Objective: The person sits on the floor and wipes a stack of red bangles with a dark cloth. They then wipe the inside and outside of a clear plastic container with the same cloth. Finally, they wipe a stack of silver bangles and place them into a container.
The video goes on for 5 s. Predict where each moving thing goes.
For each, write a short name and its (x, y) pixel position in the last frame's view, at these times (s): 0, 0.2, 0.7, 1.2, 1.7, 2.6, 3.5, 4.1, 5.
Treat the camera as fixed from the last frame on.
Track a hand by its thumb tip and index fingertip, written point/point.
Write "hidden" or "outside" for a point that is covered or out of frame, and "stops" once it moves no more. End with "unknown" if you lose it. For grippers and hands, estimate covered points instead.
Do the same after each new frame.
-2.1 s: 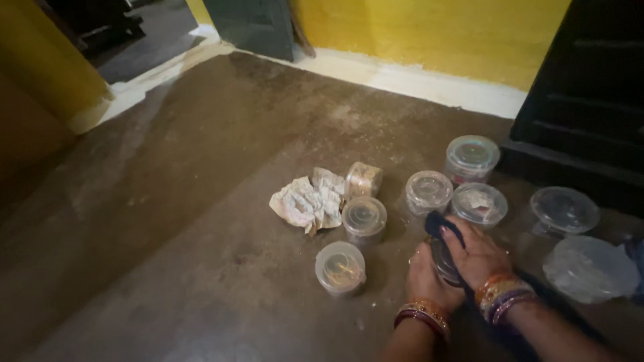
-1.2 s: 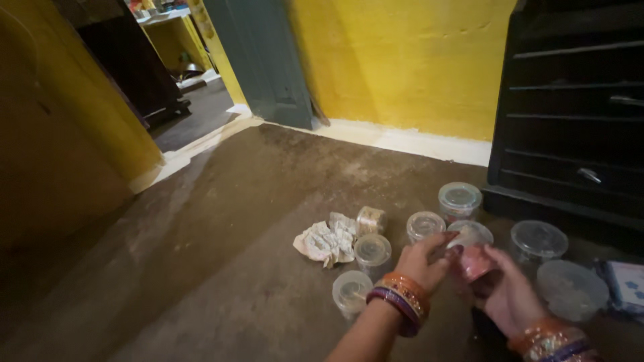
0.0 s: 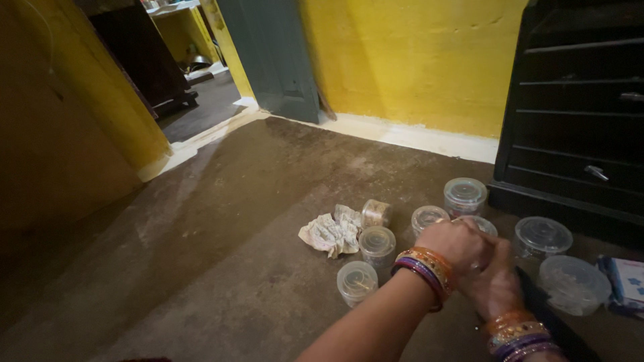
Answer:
dark blue cloth: (543, 317) (543, 317) (543, 317) (543, 317) (543, 317) (492, 283) (472, 154) (535, 121) (520, 160)
clear plastic container with hinged lid: (473, 261) (463, 264) (416, 291) (412, 291) (415, 275) stops
stack of red bangles with gold motifs: (466, 264) (463, 267) (420, 290) (428, 290) (435, 257) (471, 184) (431, 159) (456, 135) (460, 141)
left hand: (475, 253)/(461, 247) (444, 252)/(437, 234) (362, 265)/(360, 264) (360, 278)/(359, 276) (358, 261)/(340, 250) (484, 168)/(478, 166) (430, 108)/(441, 126) (484, 114)/(486, 129) (473, 115)/(496, 137)
right hand: (448, 275)/(488, 238) (434, 281)/(481, 240) (420, 317)/(426, 264) (419, 313)/(410, 292) (434, 253)/(444, 232) (477, 249)/(485, 234) (449, 163)/(430, 84) (463, 127)/(450, 65) (493, 136)/(479, 52)

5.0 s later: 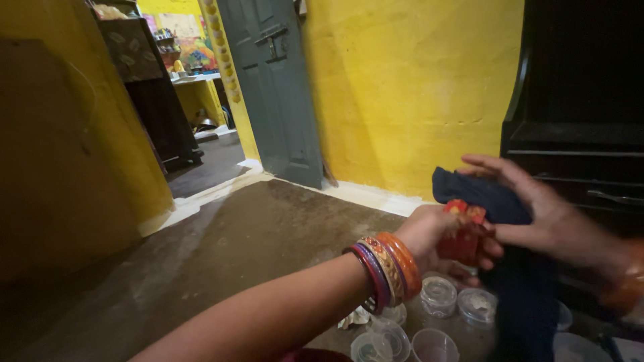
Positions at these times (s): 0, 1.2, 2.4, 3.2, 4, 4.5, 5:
dark blue cloth: (513, 261) (465, 308) (486, 305) (470, 302) (446, 354) (462, 309) (441, 338)
stack of red bangles with gold motifs: (463, 233) (479, 235) (458, 239) (444, 245) (434, 263) (445, 285) (433, 293)
left hand: (472, 213)/(492, 232) (515, 277)/(501, 279) (501, 222)/(495, 265) (478, 261)/(476, 272) (461, 288)/(453, 310) (467, 298)/(464, 312) (438, 329)/(439, 318)
right hand: (489, 230)/(471, 164) (481, 231)/(466, 225) (466, 226)/(460, 196) (443, 249)/(439, 225) (433, 276)/(427, 274) (442, 288)/(445, 258) (449, 295)/(441, 277)

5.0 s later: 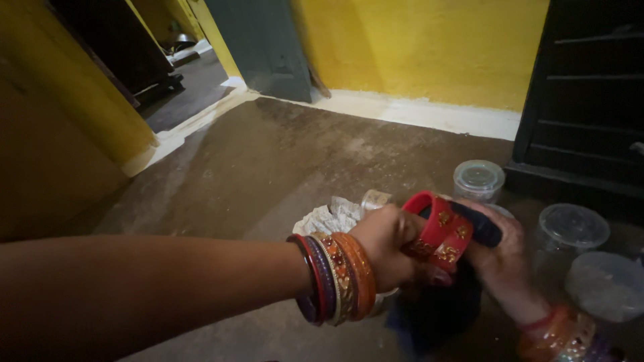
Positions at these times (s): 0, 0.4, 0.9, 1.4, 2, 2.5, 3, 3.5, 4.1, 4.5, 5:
dark blue cloth: (443, 297) (457, 290) (468, 288) (485, 289) (460, 284) (476, 280) (481, 303) (528, 244) (500, 256) (446, 286) (526, 242)
stack of red bangles with gold motifs: (438, 231) (427, 229) (462, 228) (463, 228) (455, 242) (452, 225) (470, 249) (450, 207) (472, 189) (455, 196) (445, 220)
left hand: (440, 282)/(443, 265) (449, 264)/(452, 253) (474, 267)/(479, 265) (472, 255)/(474, 253) (468, 285)/(480, 277) (473, 263)/(454, 244) (495, 246)/(481, 221) (474, 194)/(474, 149) (490, 191)/(505, 136) (465, 197)/(486, 147) (457, 188)/(482, 175)
right hand: (461, 228)/(452, 204) (445, 234)/(446, 201) (466, 232)/(463, 195) (457, 241)/(458, 195) (445, 242)/(442, 204) (443, 243)/(444, 196) (472, 232)/(474, 199) (514, 189)/(563, 119) (523, 213)/(515, 201) (458, 263)/(467, 206) (476, 240)/(445, 222)

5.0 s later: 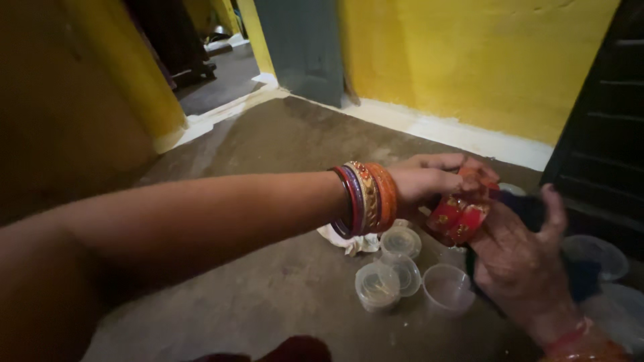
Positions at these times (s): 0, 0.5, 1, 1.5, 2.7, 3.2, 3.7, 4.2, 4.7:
dark blue cloth: (528, 241) (467, 276) (506, 198) (536, 142) (505, 191) (481, 219) (498, 211) (479, 234) (508, 230)
stack of red bangles with gold motifs: (460, 213) (486, 183) (578, 65) outside (522, 62) (514, 95) (518, 64) (492, 126) (531, 96)
left hand: (474, 184)/(496, 179) (495, 205)/(503, 163) (611, 72)/(606, 47) outside (580, 4)/outside (555, 50)/(565, 36) (540, 77)/(548, 17) (505, 56)/(538, 71) (546, 82)/(560, 48)
right hand: (484, 238)/(458, 218) (482, 245)/(491, 200) (512, 147)/(538, 97) (507, 86)/(551, 5) (478, 145)/(516, 94) (474, 167)/(507, 112) (472, 132)/(496, 107) (454, 191)/(492, 137) (519, 135)/(521, 120)

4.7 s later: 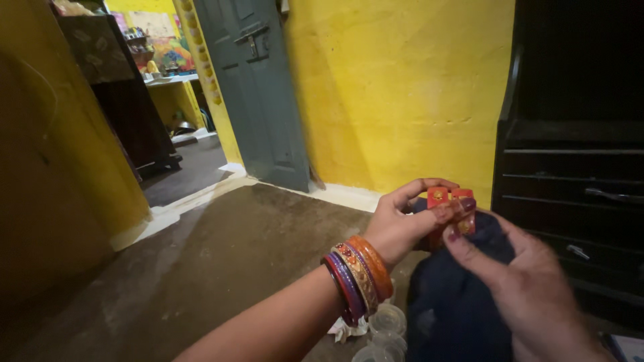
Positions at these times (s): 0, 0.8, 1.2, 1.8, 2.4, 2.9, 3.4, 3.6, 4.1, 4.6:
dark blue cloth: (458, 297) (531, 289) (500, 285) (496, 293) (429, 247) (422, 273) (441, 311) (491, 316) outside outside
stack of red bangles with gold motifs: (450, 211) (431, 237) (428, 230) (435, 221) (415, 188) (421, 215) (433, 222) (419, 234) outside outside
left hand: (455, 206)/(458, 184) (425, 201)/(442, 206) (426, 202)/(437, 197) (432, 248)/(435, 176) (430, 178)/(417, 169) (406, 178)/(422, 175) (416, 187)/(436, 186) (424, 208)/(424, 201) outside/(481, 335) outside
right hand: (449, 234)/(449, 222) (482, 256)/(444, 252) (474, 257)/(436, 237) (487, 279)/(474, 234) (474, 190)/(458, 160) (452, 233)/(468, 197) (458, 239)/(460, 215) (509, 249)/(500, 228) (539, 308)/(532, 294) (519, 311)/(514, 292)

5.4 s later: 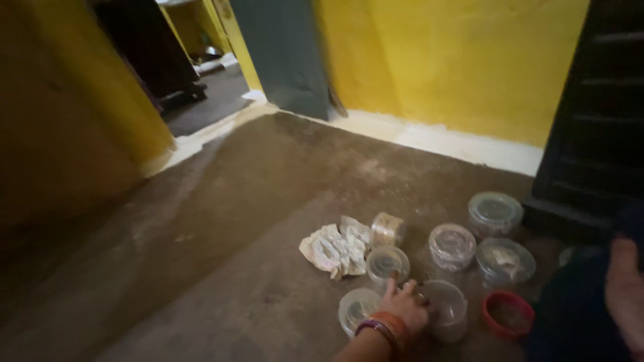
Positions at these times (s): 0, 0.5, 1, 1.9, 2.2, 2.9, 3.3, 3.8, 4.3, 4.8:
dark blue cloth: (579, 307) (549, 273) (451, 159) (425, 160) (396, 102) (606, 157) (445, 24) (530, 157) (515, 202) (491, 202)
clear plastic container with hinged lid: (441, 310) (611, 151) (381, 3) hidden outside hidden hidden hidden hidden hidden
left hand: (431, 331)/(433, 307) (482, 178)/(475, 182) (404, 42)/(442, 64) (390, 54)/(420, 67) (350, 53)/(410, 80) (548, 72)/(460, 164) (401, 5)/(452, 59) (511, 30)/(442, 111) (489, 129)/(448, 124) (457, 113)/(436, 103)

